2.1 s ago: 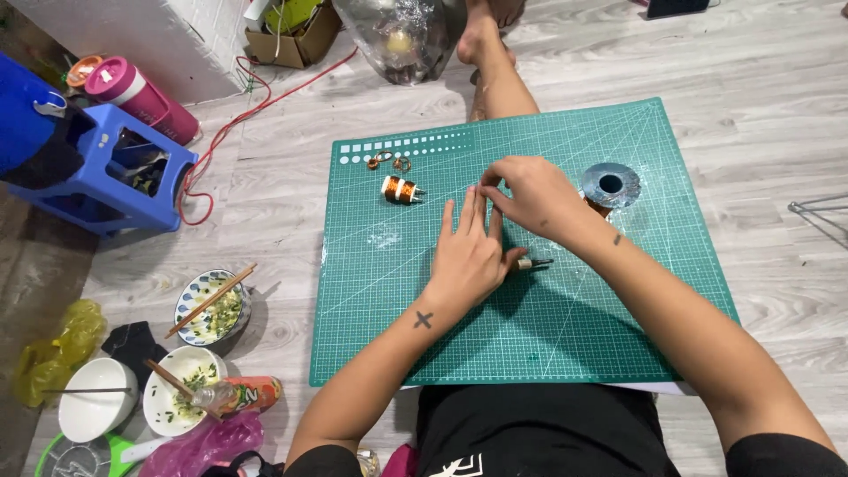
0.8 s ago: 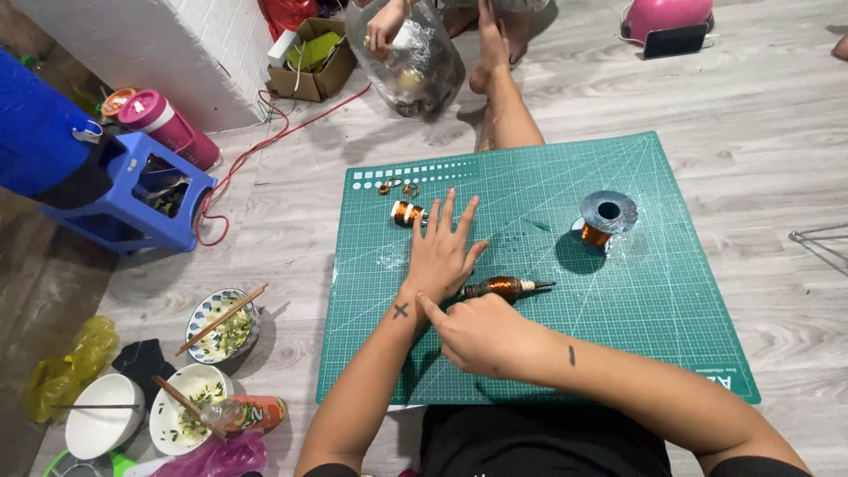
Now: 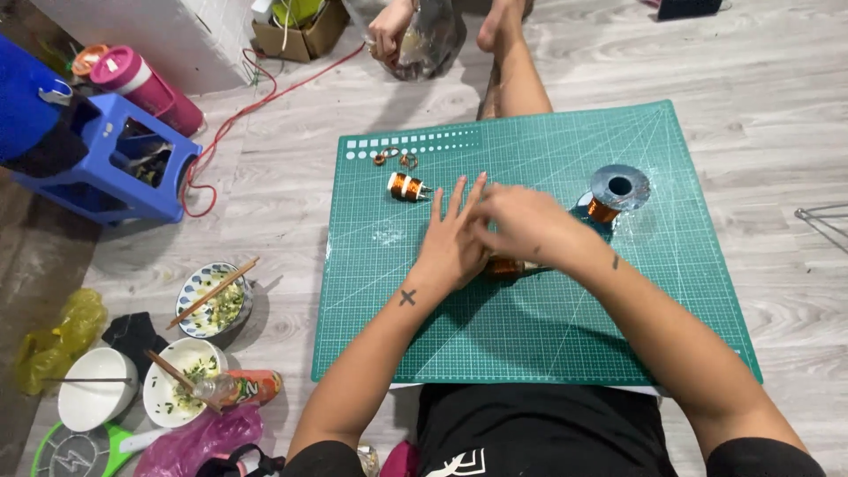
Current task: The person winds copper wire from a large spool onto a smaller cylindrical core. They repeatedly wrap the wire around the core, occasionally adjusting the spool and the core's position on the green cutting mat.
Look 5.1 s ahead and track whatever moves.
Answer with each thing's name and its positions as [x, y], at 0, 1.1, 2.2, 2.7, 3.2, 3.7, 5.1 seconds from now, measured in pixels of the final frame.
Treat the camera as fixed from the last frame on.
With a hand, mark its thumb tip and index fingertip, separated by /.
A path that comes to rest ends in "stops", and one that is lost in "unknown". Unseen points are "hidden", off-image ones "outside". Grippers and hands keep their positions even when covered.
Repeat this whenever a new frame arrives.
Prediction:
copper-wound core with black shaft: [505, 266] [510, 261] [411, 193] [412, 201] [417, 203] [409, 206] [413, 190]
left hand: [497, 240]/[495, 202] [505, 282]/[504, 253] [428, 209]/[429, 178] [433, 217]/[432, 185] [447, 217]/[443, 186] [439, 220]/[436, 186] [413, 170]/[431, 172]
right hand: [481, 228]/[472, 216] [525, 276]/[525, 256] [675, 119]/[670, 105] [623, 148]/[644, 97] [483, 199]/[479, 204] [508, 182]/[491, 183] [470, 237]/[468, 260]

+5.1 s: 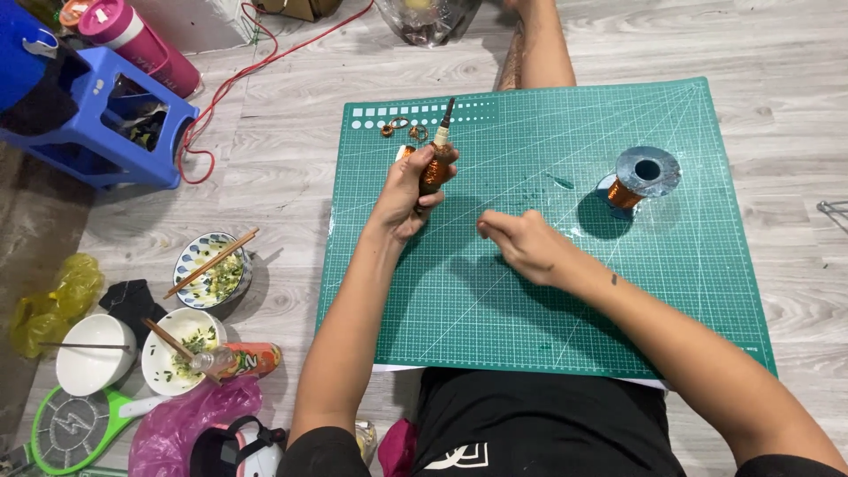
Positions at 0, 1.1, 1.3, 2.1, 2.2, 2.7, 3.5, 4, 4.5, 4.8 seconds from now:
copper-wound core with black shaft: [433, 166] [438, 161] [439, 159] [485, 191] [490, 196] [505, 256] [502, 167] [542, 109] [502, 124] [480, 155]
left hand: [428, 146]/[446, 148] [440, 147]/[457, 147] [454, 164]/[458, 152] [493, 211]/[492, 179] [492, 213]/[497, 184] [495, 253]/[498, 225] [506, 192]/[499, 152] [540, 120]/[526, 91] [526, 129]/[513, 111] [496, 152]/[492, 152]
right hand: [487, 219]/[483, 242] [538, 172]/[525, 171] [539, 177]/[526, 170] [513, 200]/[510, 196] [509, 200]/[512, 202] [523, 188]/[523, 187] [502, 191]/[496, 150] [383, 413]/[330, 332] [530, 228]/[532, 161] [509, 188]/[522, 153]

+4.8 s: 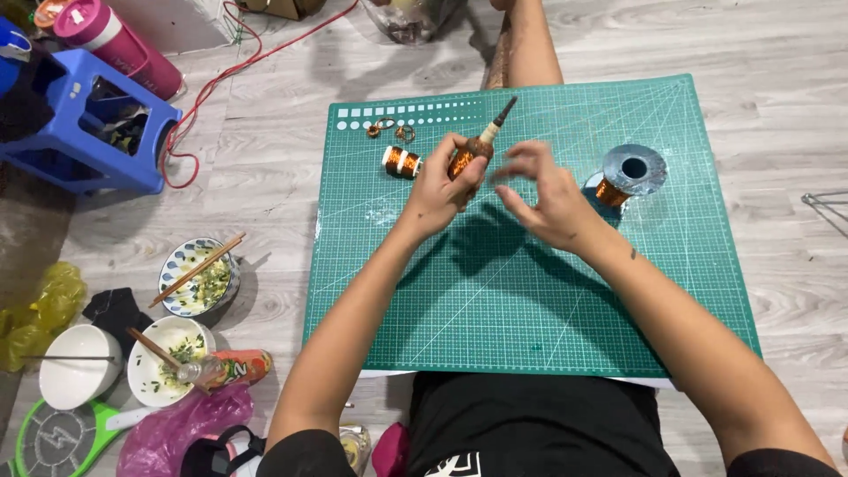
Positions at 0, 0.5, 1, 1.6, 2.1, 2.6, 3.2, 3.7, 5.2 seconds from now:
copper-wound core with black shaft: [470, 156] [488, 201] [489, 205] [486, 185] [501, 239] [466, 182] [499, 248] [489, 217] [439, 162]
large blue spool of copper wire: [627, 178] [627, 178] [627, 178] [627, 178] [627, 178] [627, 178] [627, 178] [627, 178] [587, 207]
left hand: [486, 154]/[483, 153] [504, 206]/[495, 189] [504, 215]/[492, 189] [486, 205]/[475, 172] [496, 265]/[486, 220] [470, 200]/[451, 174] [489, 272]/[483, 227] [488, 240]/[468, 193] [461, 167]/[456, 173]
right hand: [499, 190]/[512, 155] [519, 191]/[515, 187] [515, 198]/[516, 192] [509, 197]/[510, 190] [510, 211]/[504, 214] [506, 240]/[503, 241] [516, 183]/[519, 185] [506, 226]/[504, 231] [607, 189]/[588, 205]

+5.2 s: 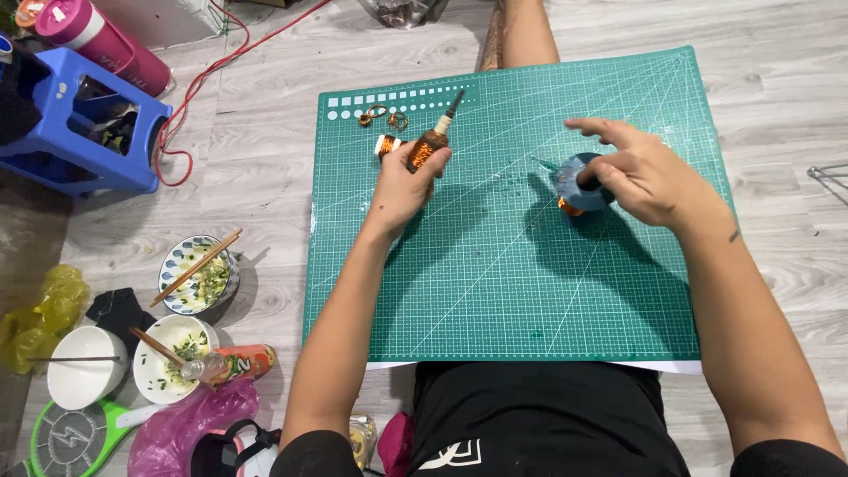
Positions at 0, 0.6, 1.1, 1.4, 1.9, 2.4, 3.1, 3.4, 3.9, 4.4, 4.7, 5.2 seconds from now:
copper-wound core with black shaft: [427, 148] [311, 123] [256, 130] [255, 128] [324, 128] [423, 153] [432, 159] [436, 162] [464, 187] [489, 211] [509, 239] [490, 187]
large blue spool of copper wire: [580, 188] [602, 135] [603, 119] [605, 100] stops
left hand: [449, 152]/[445, 158] [334, 115]/[336, 123] [268, 114]/[279, 138] [266, 111]/[276, 132] [335, 119]/[348, 124] [445, 156]/[446, 156] [455, 167]/[450, 164] [459, 168]/[450, 175] [485, 201]/[480, 191] [504, 232]/[502, 186] [503, 257]/[501, 219] [496, 204]/[479, 171]
right hand: [601, 167]/[582, 186] [627, 119]/[626, 135] [628, 113]/[610, 127] [617, 129]/[621, 100] [522, 192]/[513, 125] [526, 184]/[512, 173] [600, 106]/[591, 90] [571, 142]/[571, 137] [493, 225]/[490, 207] [519, 207]/[518, 202] [528, 189]/[530, 183] [514, 218]/[517, 210]

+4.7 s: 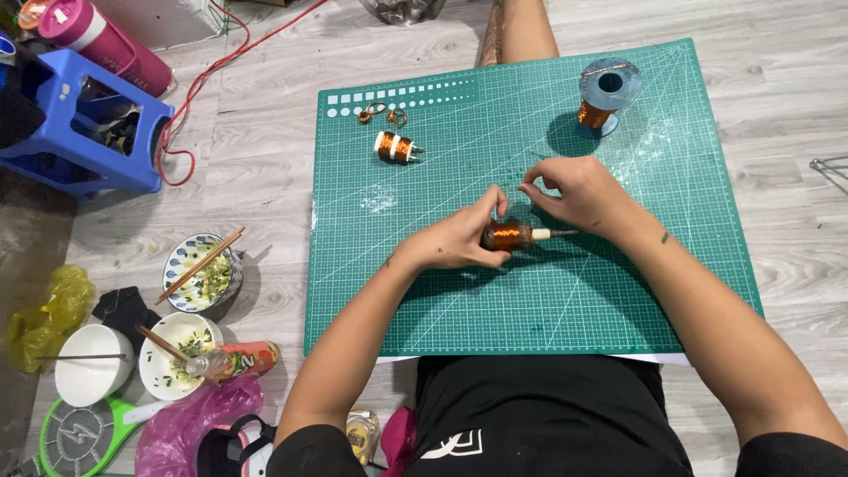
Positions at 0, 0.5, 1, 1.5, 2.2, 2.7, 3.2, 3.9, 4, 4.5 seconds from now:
copper-wound core with black shaft: [507, 236] [488, 184] [508, 235] [475, 174] [500, 226] [477, 187] [491, 193] [500, 235] [491, 200] [489, 214]
left hand: [501, 254]/[499, 216] [494, 201]/[477, 168] [509, 251]/[495, 207] [481, 188]/[460, 165] [495, 243]/[486, 207] [486, 202]/[457, 165] [491, 208]/[475, 183] [494, 254]/[487, 221] [494, 218]/[478, 193] [497, 235]/[480, 189]
right hand: [526, 185]/[528, 179] [512, 215]/[515, 206] [525, 198]/[517, 195] [516, 219]/[516, 219] [524, 184]/[527, 184] [511, 207]/[508, 207] [513, 211]/[513, 209] [516, 199]/[517, 195] [512, 209]/[513, 205] [520, 195]/[526, 184]

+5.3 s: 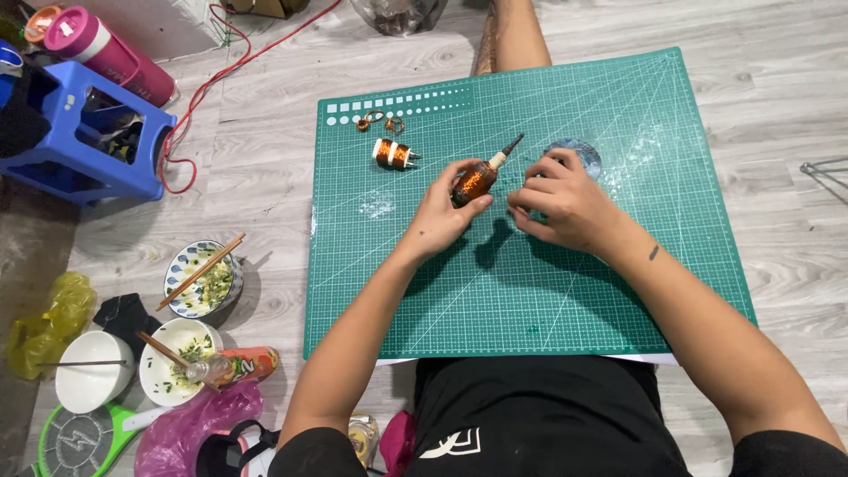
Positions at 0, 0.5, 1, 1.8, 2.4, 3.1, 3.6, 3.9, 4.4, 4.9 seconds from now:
copper-wound core with black shaft: [474, 182] [478, 178] [478, 176] [454, 170] [426, 159] [374, 140] [369, 141] [365, 138] [426, 160] [442, 164]
large blue spool of copper wire: [574, 159] [574, 159] [574, 159] [556, 178] [556, 168] [574, 152] [575, 163] [582, 147] stops
left hand: [491, 201]/[478, 161] [494, 196]/[478, 162] [496, 191]/[486, 165] [479, 171]/[471, 188] [445, 156]/[442, 177] [392, 132]/[391, 153] [387, 131]/[388, 150] [385, 129]/[384, 151] [448, 160]/[446, 169] [461, 167]/[466, 170]
right hand: [510, 204]/[521, 205] [521, 205]/[517, 202] [518, 201]/[514, 198] [565, 177]/[559, 179] [561, 155]/[583, 167] [585, 138]/[587, 161] [591, 141]/[598, 164] [596, 135]/[599, 145] [518, 206]/[497, 163] [507, 220]/[500, 178]

